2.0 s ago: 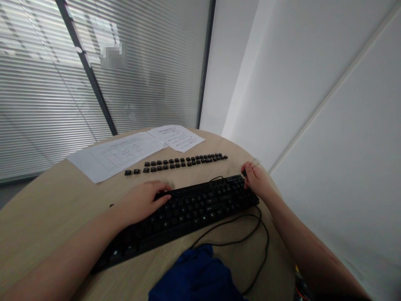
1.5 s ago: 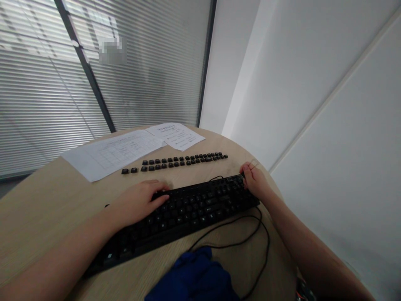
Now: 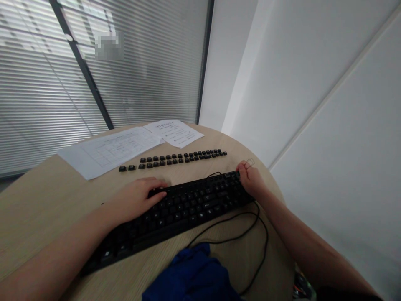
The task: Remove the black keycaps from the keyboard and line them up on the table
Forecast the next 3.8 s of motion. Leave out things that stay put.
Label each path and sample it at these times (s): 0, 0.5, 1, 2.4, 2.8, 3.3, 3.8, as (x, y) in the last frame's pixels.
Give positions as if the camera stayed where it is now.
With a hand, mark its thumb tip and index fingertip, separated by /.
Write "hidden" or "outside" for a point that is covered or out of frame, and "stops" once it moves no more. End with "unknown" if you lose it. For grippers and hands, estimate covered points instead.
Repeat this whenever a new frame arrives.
wire keycap puller: (244, 168) (247, 169) hidden (218, 208) hidden hidden hidden
black keycap: hidden (234, 176) hidden (198, 207) (204, 216) (231, 152) (227, 153)
left hand: (166, 192)/(169, 189) (165, 193)/(169, 189) (170, 191)/(172, 187) (201, 215)/(197, 213) (204, 220)/(204, 215) (169, 204)/(174, 188) (167, 205)/(175, 188)
right hand: (239, 165)/(237, 172) (248, 161)/(241, 169) unknown

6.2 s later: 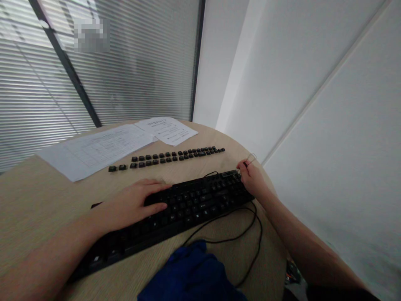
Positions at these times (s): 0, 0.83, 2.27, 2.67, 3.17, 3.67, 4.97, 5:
wire keycap puller: (245, 165) (242, 169) (250, 167) (209, 190) (195, 210) (202, 186) hidden hidden
black keycap: hidden hidden (234, 170) (177, 185) (168, 196) (166, 186) (230, 150) (229, 150)
left hand: (166, 203)/(173, 187) (167, 204)/(173, 187) (167, 200)/(171, 184) (174, 195)/(179, 178) (176, 200)/(176, 197) (170, 191)/(171, 189) (161, 194)/(165, 196) (161, 195)/(165, 196)
right hand: (240, 164)/(238, 169) (236, 169)/(234, 173) (245, 167)/(241, 167) (205, 194)/(199, 200) (193, 211)/(185, 217) (200, 187)/(191, 185) (231, 152)/(230, 151) (230, 152)/(229, 151)

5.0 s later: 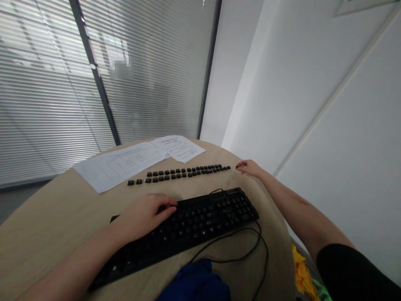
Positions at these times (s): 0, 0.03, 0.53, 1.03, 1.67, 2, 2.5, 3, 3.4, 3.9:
left hand: (174, 208)/(177, 209) (174, 208)/(176, 210) (173, 206)/(175, 210) (174, 207)/(176, 211) (178, 209)/(182, 203) stops
right hand: (238, 169)/(237, 168) (237, 169)/(236, 168) (234, 168)/(232, 167) (246, 151)/(242, 156) (256, 176)/(253, 178) unknown

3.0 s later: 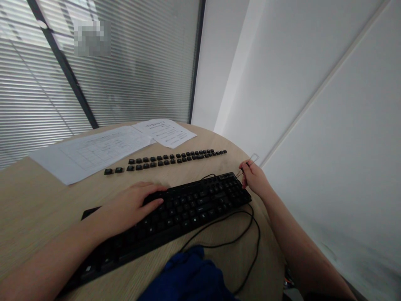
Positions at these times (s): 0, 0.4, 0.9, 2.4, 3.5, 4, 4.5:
left hand: (164, 198)/(167, 190) (163, 198)/(167, 190) (164, 199)/(168, 190) (164, 199)/(167, 190) (164, 199)/(168, 192) (168, 204)/(167, 191) (170, 212)/(168, 192)

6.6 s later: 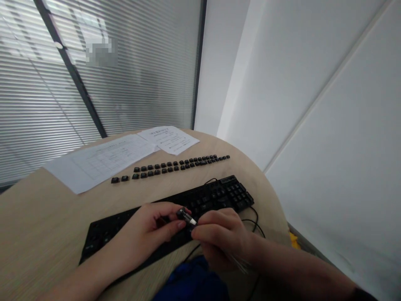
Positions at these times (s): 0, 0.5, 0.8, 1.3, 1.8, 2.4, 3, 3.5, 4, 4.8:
wire keycap puller: (241, 195) (215, 229) (227, 220) (203, 240) hidden hidden hidden (217, 148) (98, 214) (102, 232)
black keycap: (181, 214) (180, 212) (181, 207) (214, 174) (234, 154) (231, 156) (231, 156) (230, 163) stops
left hand: (188, 222)/(194, 217) (186, 214)/(191, 216) (181, 206)/(188, 205) (193, 227)/(194, 237) (166, 200)/(171, 202) (158, 197)/(162, 200) (154, 193)/(157, 197) (118, 205)/(109, 213) (114, 214)/(106, 219) (103, 236)/(103, 238)

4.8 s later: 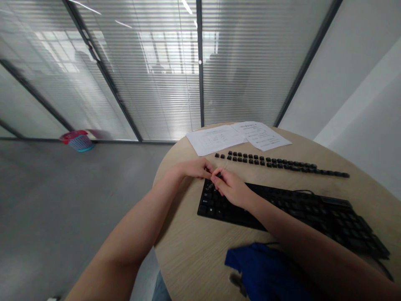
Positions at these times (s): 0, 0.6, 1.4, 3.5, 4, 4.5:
wire keycap puller: (216, 177) (213, 178) hidden (242, 161) (241, 161) (238, 159)
left hand: (212, 180)/(210, 182) (209, 180)/(211, 181) (214, 166)/(216, 164) (214, 163)/(218, 159) (211, 161)/(214, 155) (215, 171)/(214, 171)
right hand: (210, 178)/(212, 181) (206, 185)/(208, 187) unknown

